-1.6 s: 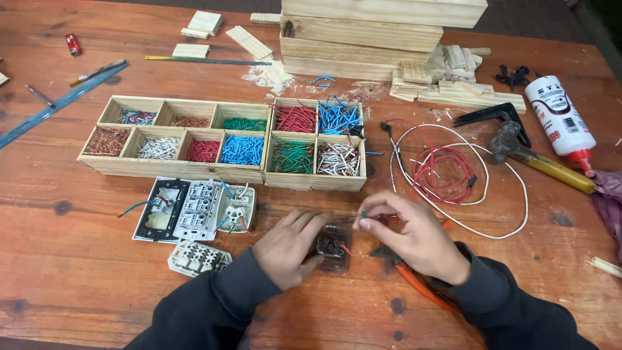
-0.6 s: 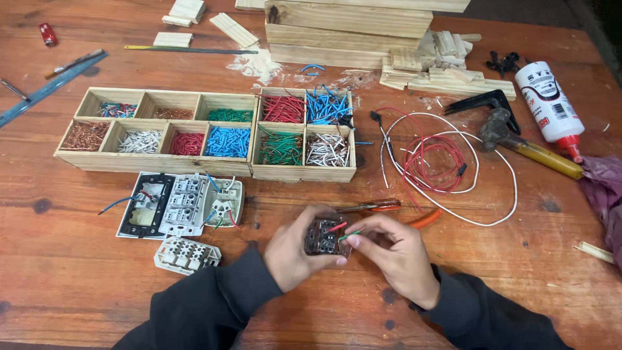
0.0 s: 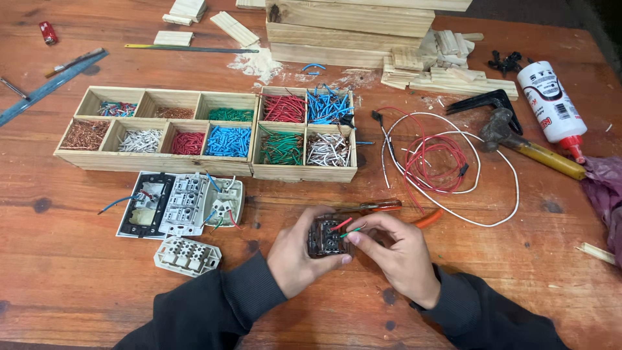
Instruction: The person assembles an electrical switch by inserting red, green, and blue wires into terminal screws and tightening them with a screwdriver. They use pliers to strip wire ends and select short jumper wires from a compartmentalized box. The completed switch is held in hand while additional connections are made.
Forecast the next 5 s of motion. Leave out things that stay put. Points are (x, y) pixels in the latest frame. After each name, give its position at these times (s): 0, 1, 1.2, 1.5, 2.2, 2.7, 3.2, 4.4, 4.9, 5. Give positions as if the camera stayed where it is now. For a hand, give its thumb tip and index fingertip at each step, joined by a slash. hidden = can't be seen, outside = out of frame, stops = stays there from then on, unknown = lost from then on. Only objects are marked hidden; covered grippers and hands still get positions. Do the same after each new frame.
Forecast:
transparent brown electrical switch: (328, 237) (329, 237) (330, 237) (329, 239) (330, 239) (329, 242) (315, 222) (310, 210) stops
short green wire: (352, 231) (350, 234) (350, 234) (348, 232) hidden hidden (308, 210) (300, 198) stops
orange-handled screwdriver: (370, 206) (370, 206) (370, 206) (370, 206) (370, 206) (370, 206) (376, 206) (357, 247) stops
left hand: (349, 260)/(333, 214) (349, 259)/(333, 215) (349, 259)/(332, 214) (349, 258)/(332, 214) (336, 234)/(335, 213) (331, 226)/(331, 220) (306, 206)/(312, 196) (300, 202)/(306, 177) (299, 206)/(310, 186) (299, 206)/(310, 187)
right hand: (350, 238)/(349, 229) (349, 238)/(350, 230) (347, 238)/(349, 232) (346, 236)/(349, 231) (345, 234)/(344, 229) (339, 237)/(338, 228) (383, 216)/(382, 201) (363, 263)/(367, 243) (368, 266)/(366, 243) (368, 264)/(368, 243)

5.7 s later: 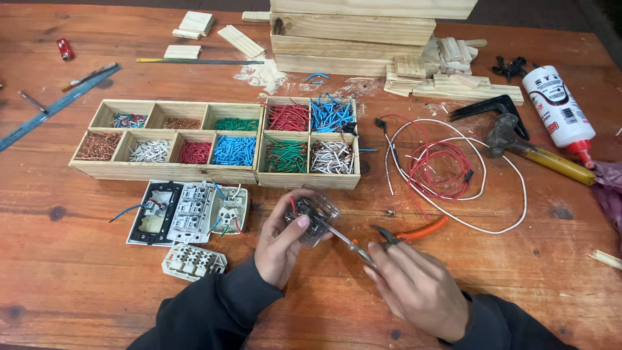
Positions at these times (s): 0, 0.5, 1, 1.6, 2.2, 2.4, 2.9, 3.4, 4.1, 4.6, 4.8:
short green wire: (304, 206) (303, 204) (313, 207) (315, 215) (317, 217) (316, 215) stops
orange-handled screwdriver: (362, 253) (367, 240) (378, 217) (377, 215) (376, 212) (380, 215) (379, 215) (380, 216) (375, 210) stops
left hand: (308, 219)/(312, 196) (308, 216)/(309, 193) (317, 220)/(311, 197) (314, 225)/(313, 208) (317, 226)/(314, 210) (314, 225)/(312, 208) stops
right hand: (366, 270)/(370, 246) (368, 265)/(378, 233) (389, 227)/(384, 213) (399, 215)/(391, 202) (400, 211)/(391, 202) (395, 211)/(391, 214) (396, 210)/(392, 219) (395, 209)/(390, 217) (392, 213)/(386, 196) (394, 205)/(386, 202) (391, 212)/(382, 203)

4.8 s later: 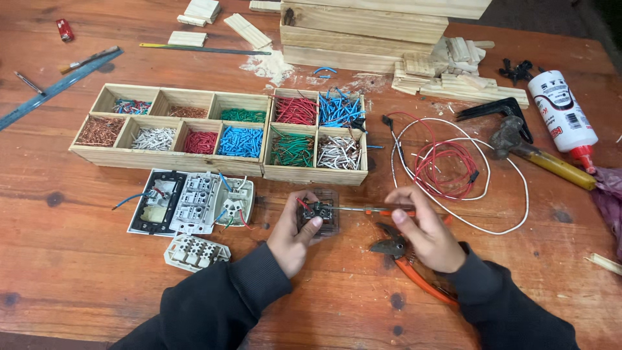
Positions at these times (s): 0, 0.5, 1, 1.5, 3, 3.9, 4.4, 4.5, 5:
left hand: (316, 217)/(314, 202) (319, 219)/(317, 204) (313, 218)/(311, 204) (317, 220)/(313, 205) (323, 223)/(320, 207) stops
right hand: (396, 210)/(387, 200) (396, 208)/(391, 196) (396, 205)/(390, 203) (393, 206)/(389, 203) (387, 218)/(381, 203) (392, 222)/(384, 218) (393, 226)/(387, 203) (394, 227)/(387, 208) (392, 221)/(384, 216)

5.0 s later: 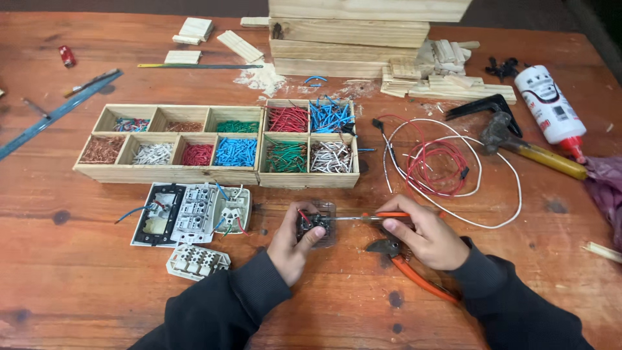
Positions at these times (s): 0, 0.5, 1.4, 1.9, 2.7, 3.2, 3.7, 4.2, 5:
transparent brown electrical switch: (317, 224) (314, 225) (318, 229) (317, 234) (319, 232) (319, 234) (321, 233) (321, 226) (329, 236)
orange-handled screwdriver: (373, 217) (370, 220) (372, 236) (365, 240) (366, 242) (366, 242) (368, 239) (382, 213) (385, 207)
left hand: (321, 227)/(315, 213) (311, 220)/(307, 211) (321, 231)/(318, 220) (322, 233)/(318, 222) (324, 234)/(321, 221) (322, 232)/(325, 216) (326, 233)/(323, 222) (325, 233)/(322, 214) (335, 247)/(327, 227)
right hand: (383, 220)/(376, 216) (378, 234)/(373, 208) (379, 232)/(371, 249) (363, 251)/(369, 233) (368, 236)/(370, 262) (364, 253)/(367, 234) (367, 240)/(371, 258) (388, 220)/(383, 209) (343, 250)/(340, 221)

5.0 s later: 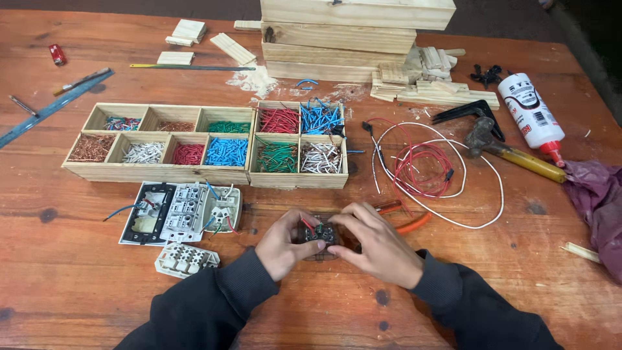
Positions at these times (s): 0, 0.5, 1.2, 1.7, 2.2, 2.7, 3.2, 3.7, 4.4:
transparent brown electrical switch: (320, 236) (323, 241) (321, 244) (324, 249) stops
short blue wire: hidden hidden hidden hidden hidden hidden hidden (326, 124) (318, 152)
left hand: (325, 247)/(318, 228) (322, 251)/(320, 230) (324, 246)/(319, 223) (289, 201)/(302, 208) (295, 203)/(304, 210) (299, 209)/(308, 214) (302, 210)/(309, 215) (299, 210)/(306, 215) (285, 200)/(297, 203)
right hand: (333, 249)/(330, 221) (330, 254)/(331, 227) (339, 249)/(335, 224) (333, 172)/(333, 163) (321, 128)/(325, 131) (319, 130)/(323, 130) (320, 125)/(326, 126) (323, 122)/(326, 126) (319, 151)/(319, 164)

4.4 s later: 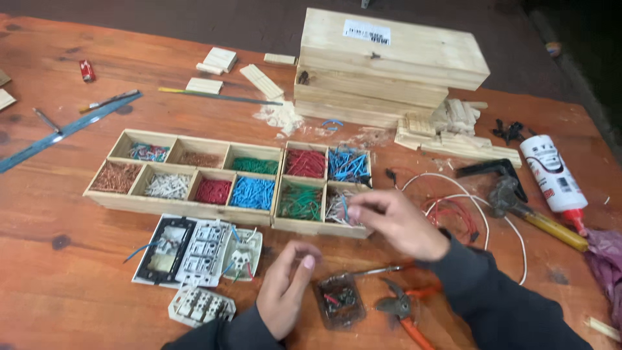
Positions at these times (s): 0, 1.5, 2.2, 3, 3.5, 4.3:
short blue wire: (346, 210) (352, 303) stops
left hand: (309, 258)/(319, 259) (350, 303)/(353, 323) (353, 309)/(347, 307) (349, 315)/(346, 310) (346, 311)/(344, 318) (343, 310)/(340, 321)
right hand: (349, 211)/(346, 221) (361, 306)/(361, 297) (365, 305)/(366, 302) (370, 308)/(370, 302) (363, 314)/(363, 315) (373, 313)/(356, 300)

